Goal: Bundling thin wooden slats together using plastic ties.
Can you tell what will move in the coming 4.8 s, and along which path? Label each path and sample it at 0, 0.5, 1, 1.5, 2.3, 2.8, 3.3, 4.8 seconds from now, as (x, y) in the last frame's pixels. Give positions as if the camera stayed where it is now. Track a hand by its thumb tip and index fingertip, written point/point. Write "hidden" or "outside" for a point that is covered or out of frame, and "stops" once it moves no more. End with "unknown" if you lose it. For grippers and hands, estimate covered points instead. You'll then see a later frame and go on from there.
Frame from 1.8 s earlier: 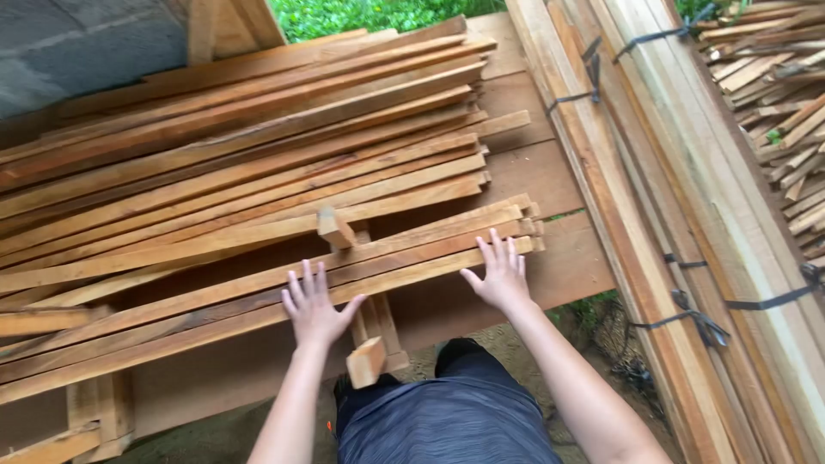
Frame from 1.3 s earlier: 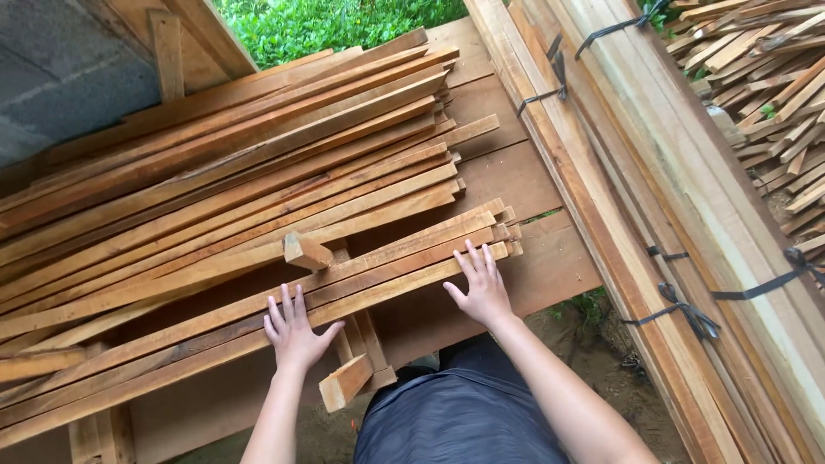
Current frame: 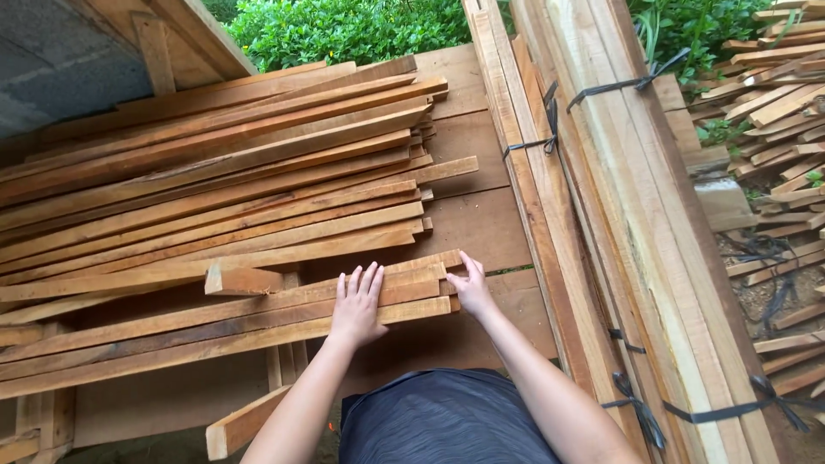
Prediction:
bundle of thin wooden slats: (174, 335) (180, 330) (179, 322) (181, 321) (183, 326) (182, 317) (184, 319) (178, 324)
left hand: (382, 331)/(379, 269) (385, 329)/(381, 268) (386, 330)/(383, 269) (388, 327)/(383, 267) (387, 329)/(382, 268) (388, 325)/(382, 265) (388, 326)/(385, 265) (406, 321)/(403, 264)
right hand: (444, 278)/(459, 252) (448, 268)/(456, 252) (462, 259)/(455, 255) (471, 259)/(464, 263) (479, 240)/(454, 256) (456, 234)/(459, 257) (480, 243)/(474, 258) (448, 240)/(448, 252)

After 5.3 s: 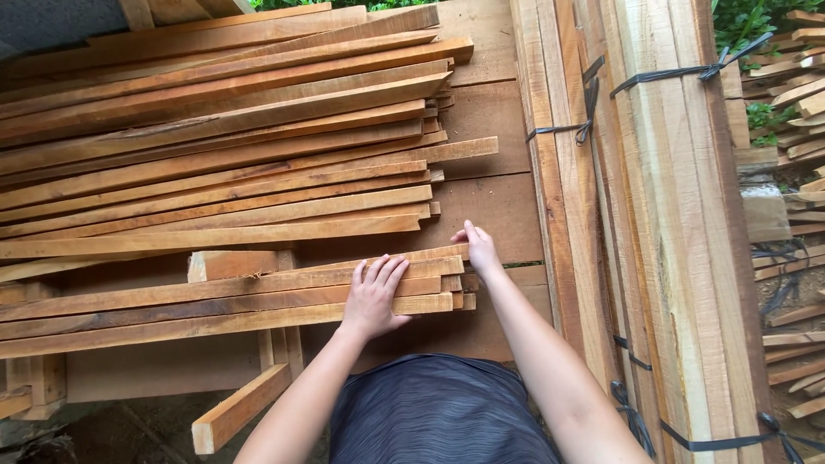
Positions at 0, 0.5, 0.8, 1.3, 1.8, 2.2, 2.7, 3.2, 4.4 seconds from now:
left hand: (406, 320)/(407, 261) (406, 315)/(406, 258) (405, 315)/(403, 256) (410, 316)/(412, 258) (413, 315)/(414, 258) (413, 315)/(415, 258) (413, 312)/(414, 256) (416, 315)/(415, 258) (423, 316)/(414, 258)
right hand: (464, 223)/(451, 239) (449, 280)/(457, 272) (447, 279)/(453, 274) (470, 275)/(474, 267) (488, 231)/(469, 230) (474, 231)/(466, 241) (484, 272)/(480, 280) (450, 313)/(465, 289) (478, 235)/(470, 239)

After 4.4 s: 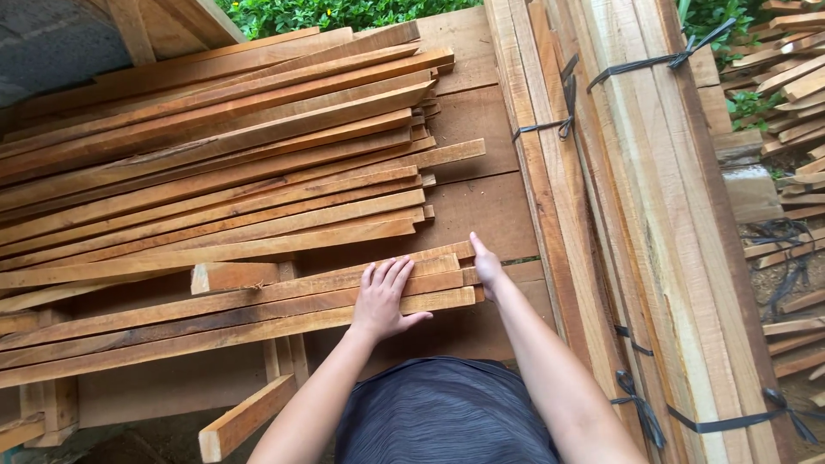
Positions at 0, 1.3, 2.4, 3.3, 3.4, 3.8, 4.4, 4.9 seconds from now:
left hand: (426, 318)/(413, 261) (432, 267)/(419, 257) (455, 256)/(452, 239) (464, 282)/(457, 265) (464, 283)/(456, 264) (444, 312)/(443, 287) (453, 311)/(444, 261) (418, 315)/(412, 257)
right hand: (475, 235)/(468, 241) (470, 230)/(449, 234) (467, 232)/(451, 235) (478, 237)/(461, 247) (479, 237)/(462, 246) stops

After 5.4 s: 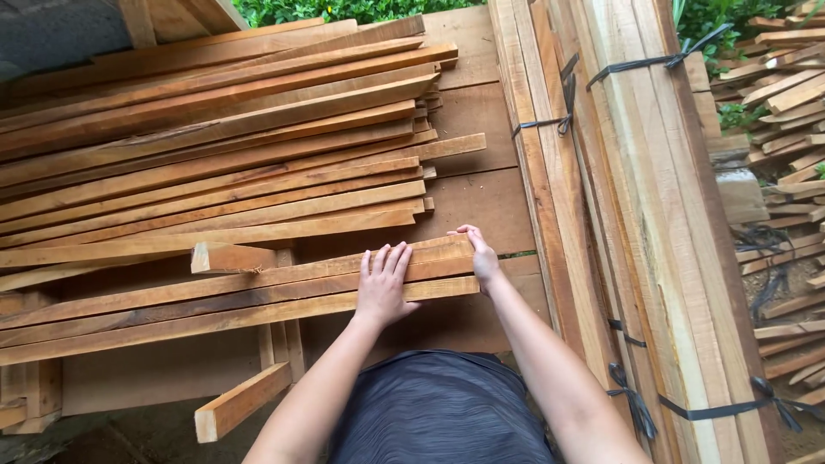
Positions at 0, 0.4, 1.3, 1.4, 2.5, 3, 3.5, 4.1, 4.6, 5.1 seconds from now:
bundle of thin wooden slats: (168, 312) (163, 312) (132, 313) (135, 311) (105, 317) (111, 313) (133, 327) (122, 368) (147, 360) (151, 355)
left hand: (416, 305)/(408, 247) (416, 305)/(401, 243) (157, 348)/(112, 295) (133, 348)/(93, 297) outside/(46, 336) outside/(58, 329) (62, 331)/(109, 335) (25, 377)/(107, 370) (130, 325)/(147, 310) (108, 347)/(131, 346)
right hand: (470, 232)/(457, 228) (490, 222)/(472, 222) (170, 316)/(182, 290) (147, 337)/(157, 284) (52, 316)/(128, 299) (84, 315)/(145, 296) (79, 330)/(141, 309) (66, 372)/(141, 336) (213, 379)/(206, 403) (263, 345)/(280, 335)

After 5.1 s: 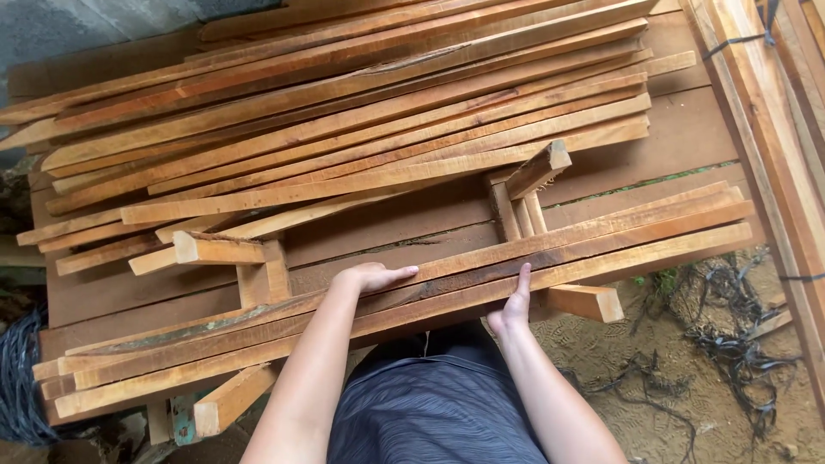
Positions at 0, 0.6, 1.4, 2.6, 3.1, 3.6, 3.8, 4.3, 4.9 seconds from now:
bundle of thin wooden slats: (412, 293) (383, 306) (382, 306) (266, 307) (247, 308) (294, 314) (301, 314) (257, 334) (258, 305)
left hand: (421, 273)/(387, 287) (355, 325)/(364, 350) (382, 314)/(384, 306) (156, 358)/(183, 344) (135, 354)/(158, 373) (214, 327)/(171, 324) (216, 327)/(176, 324) (205, 344)/(176, 330) outside
right hand: (533, 267)/(511, 267) (404, 294)/(409, 263) (384, 303)/(393, 268) (173, 340)/(206, 321) (146, 343)/(162, 312) (241, 338)/(234, 299) (246, 336)/(239, 297) (156, 341)/(160, 320) (57, 396)/(71, 381)

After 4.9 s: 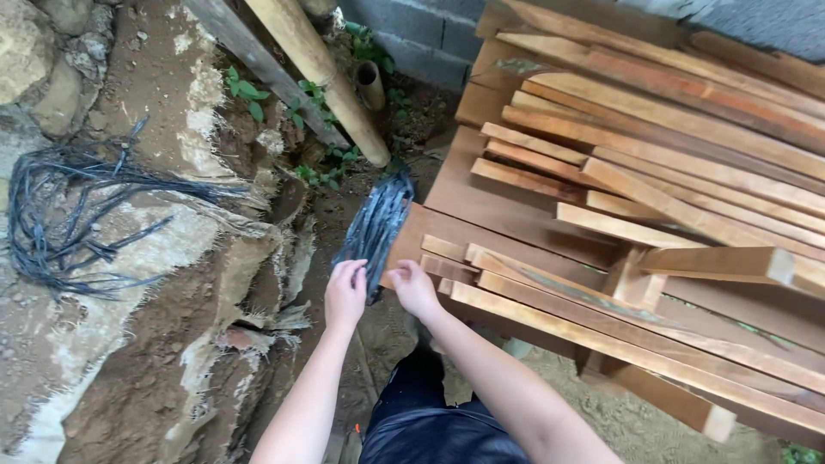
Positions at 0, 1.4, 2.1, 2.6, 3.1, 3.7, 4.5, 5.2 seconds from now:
black plastic tie strip: hidden (528, 248) (574, 251) (583, 279) (566, 297) (604, 326) (584, 309) (594, 292)
left hand: (363, 272)/(366, 264) (377, 279)/(362, 262) (487, 311)/(512, 309) (512, 314)/(528, 294) (529, 336)/(518, 343) (570, 362)/(585, 361) (590, 314)/(602, 309) (595, 298)/(582, 282)
right hand: (391, 274)/(398, 266) (534, 255)/(535, 262) (581, 259)/(578, 261) (548, 254)/(550, 268) (560, 265)/(562, 264) (615, 291)/(629, 300) (599, 317)/(585, 306) (614, 318)/(615, 325)

